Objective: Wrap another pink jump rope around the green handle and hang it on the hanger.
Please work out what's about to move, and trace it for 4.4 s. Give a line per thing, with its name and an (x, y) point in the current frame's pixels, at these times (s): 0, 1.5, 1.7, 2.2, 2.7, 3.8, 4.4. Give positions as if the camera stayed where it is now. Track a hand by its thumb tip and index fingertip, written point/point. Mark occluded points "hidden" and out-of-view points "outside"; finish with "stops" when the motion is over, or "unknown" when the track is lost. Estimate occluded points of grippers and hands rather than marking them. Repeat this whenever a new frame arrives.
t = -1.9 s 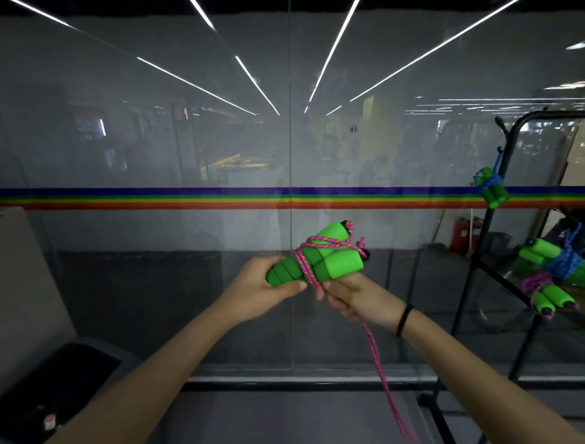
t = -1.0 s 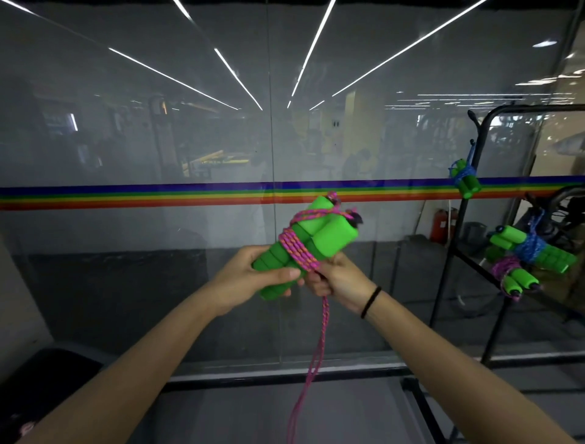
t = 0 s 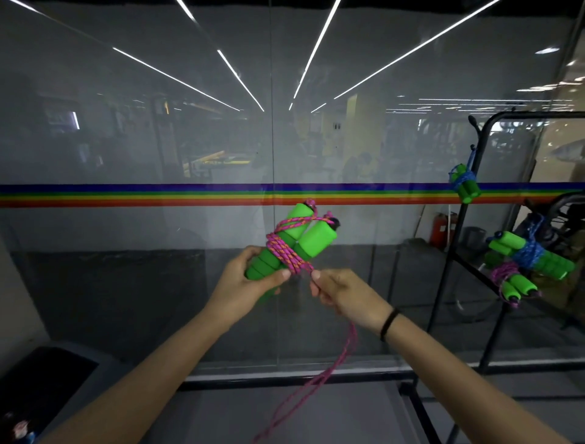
pink jump rope with green handles: (287, 254) (325, 357) (296, 266) (289, 272) (321, 304) (303, 261) (303, 260)
left hand: (289, 275)/(280, 258) (312, 372)/(318, 349) (306, 303)/(300, 284) (291, 298)/(273, 288) (319, 356)/(320, 335) (309, 274)/(306, 262) (319, 270)/(315, 262)
right hand: (311, 272)/(315, 298) (317, 292)/(317, 290) (316, 282)/(323, 293) (306, 290)/(308, 284) (314, 293)/(298, 308) (337, 265)/(346, 282) (320, 262)/(323, 255)

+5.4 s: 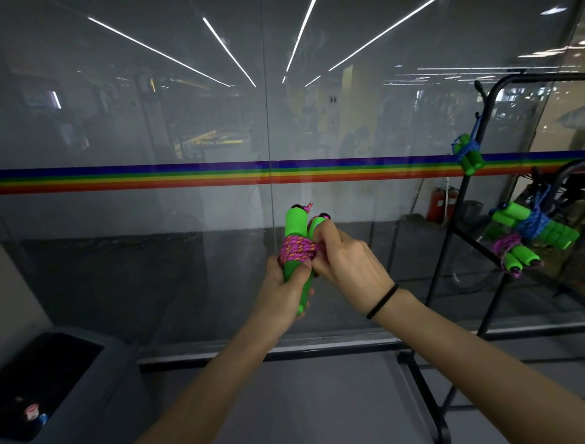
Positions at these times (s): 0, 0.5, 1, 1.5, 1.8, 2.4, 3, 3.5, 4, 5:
pink jump rope with green handles: (298, 251) (291, 270) (299, 303) (297, 296) (291, 278) (265, 283) (263, 260) (324, 242) (402, 196) (464, 103)
left hand: (309, 259)/(300, 261) (298, 273)/(311, 290) (306, 321)/(308, 323) (292, 318)/(308, 324) (291, 307)/(308, 310) (287, 307)/(297, 293) (286, 272)/(290, 268) (334, 249)/(342, 254) (394, 184)/(370, 181) (464, 91)/(468, 85)
right hand: (310, 251)/(317, 243) (306, 269)/(302, 257) (315, 311)/(323, 303) (309, 287)/(319, 294) (319, 264)/(325, 270) (282, 258)/(297, 268) (300, 236)/(309, 246) (335, 227)/(338, 222) (399, 177)/(402, 173) (475, 85)/(478, 83)

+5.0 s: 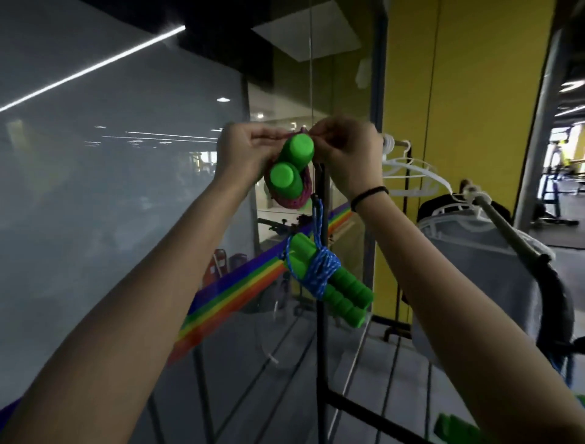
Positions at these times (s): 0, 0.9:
pink jump rope with green handles: (290, 175) (308, 205)
left hand: (283, 150)/(282, 137) (303, 185)/(301, 179)
right hand: (308, 136)/(311, 134) (331, 179)/(330, 177)

